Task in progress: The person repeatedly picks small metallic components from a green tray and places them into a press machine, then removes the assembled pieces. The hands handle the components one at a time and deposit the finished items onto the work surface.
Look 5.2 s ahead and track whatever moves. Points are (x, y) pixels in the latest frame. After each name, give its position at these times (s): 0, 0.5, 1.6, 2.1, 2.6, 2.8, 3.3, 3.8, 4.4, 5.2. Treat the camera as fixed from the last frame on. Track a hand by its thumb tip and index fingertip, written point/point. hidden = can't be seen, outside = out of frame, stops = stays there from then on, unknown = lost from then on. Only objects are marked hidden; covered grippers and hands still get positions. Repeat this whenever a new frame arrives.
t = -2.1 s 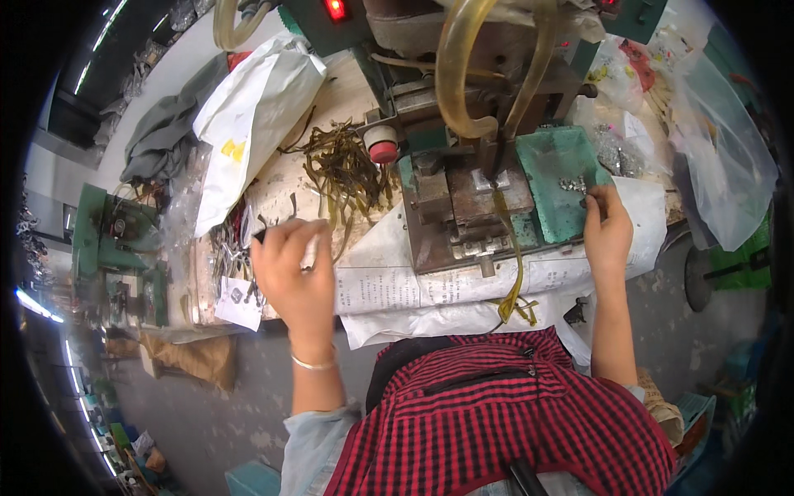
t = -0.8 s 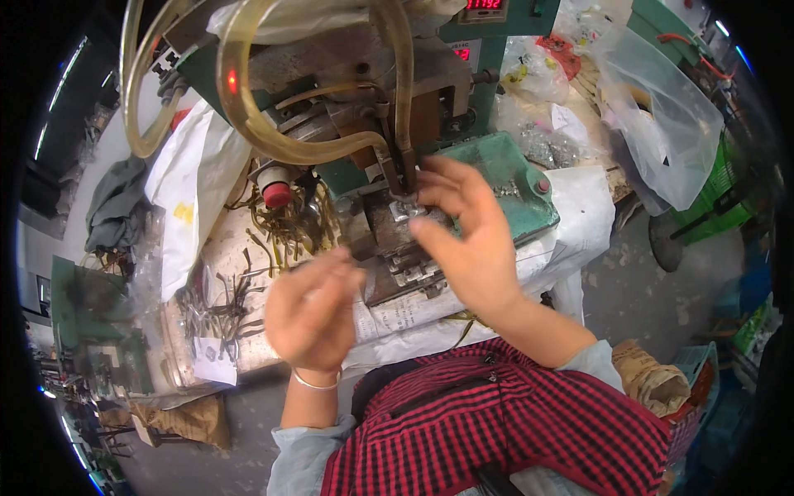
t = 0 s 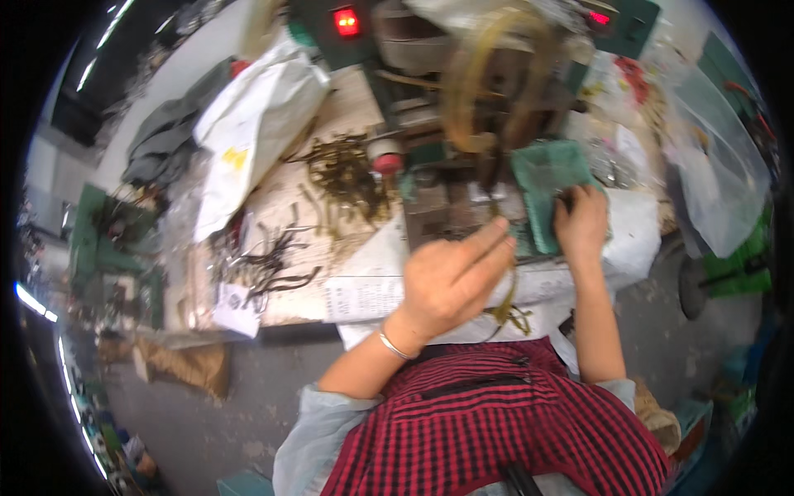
olive green strap: hidden hidden hidden hidden hidden hidden hidden hidden (449, 325) (505, 255)
small metal component: hidden hidden hidden hidden hidden (560, 179) (554, 203) (502, 155) (491, 190) hidden
left hand: (488, 258)/(500, 246) (328, 222)/(322, 220) (472, 257)/(469, 247) (510, 243)/(513, 240) (340, 243)/(338, 233) (296, 199)/(291, 200) (308, 213)/(297, 208) (305, 222)/(309, 218) (479, 249)/(480, 239) (479, 268)/(487, 255)
right hand: (562, 204)/(567, 198) (565, 193)/(566, 184) (494, 218)/(515, 155) (569, 198)/(573, 188) (569, 194)/(572, 192) (563, 182)/(565, 176) (560, 211)/(560, 200) (490, 186)/(508, 149) (559, 226)/(558, 209) (562, 217)/(566, 211)

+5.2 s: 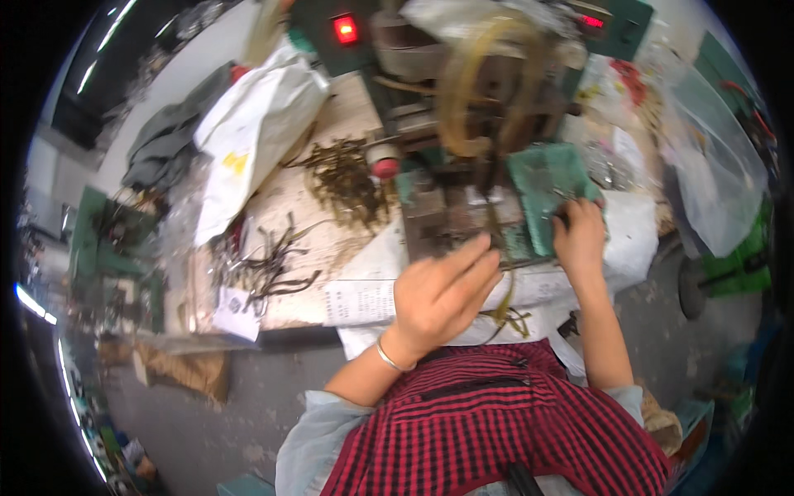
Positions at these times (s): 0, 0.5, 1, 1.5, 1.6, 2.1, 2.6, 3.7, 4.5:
olive green strap: hidden hidden hidden hidden (453, 333) (510, 273) (511, 259) (511, 259) hidden
left hand: (478, 270)/(486, 257) (310, 227)/(309, 226) (344, 209)/(341, 207) (445, 249)/(430, 237) (486, 265)/(482, 257) (510, 249)/(509, 243) (353, 225)/(352, 213) (334, 193)/(335, 191) (450, 228)/(433, 222)
right hand: (561, 220)/(565, 214) (571, 209)/(572, 199) (516, 191)/(521, 175) (489, 207)/(513, 157) (494, 227)/(513, 160) (568, 225)/(570, 211) (573, 214)/(576, 203) (505, 191)/(522, 169) (488, 221)/(520, 157)

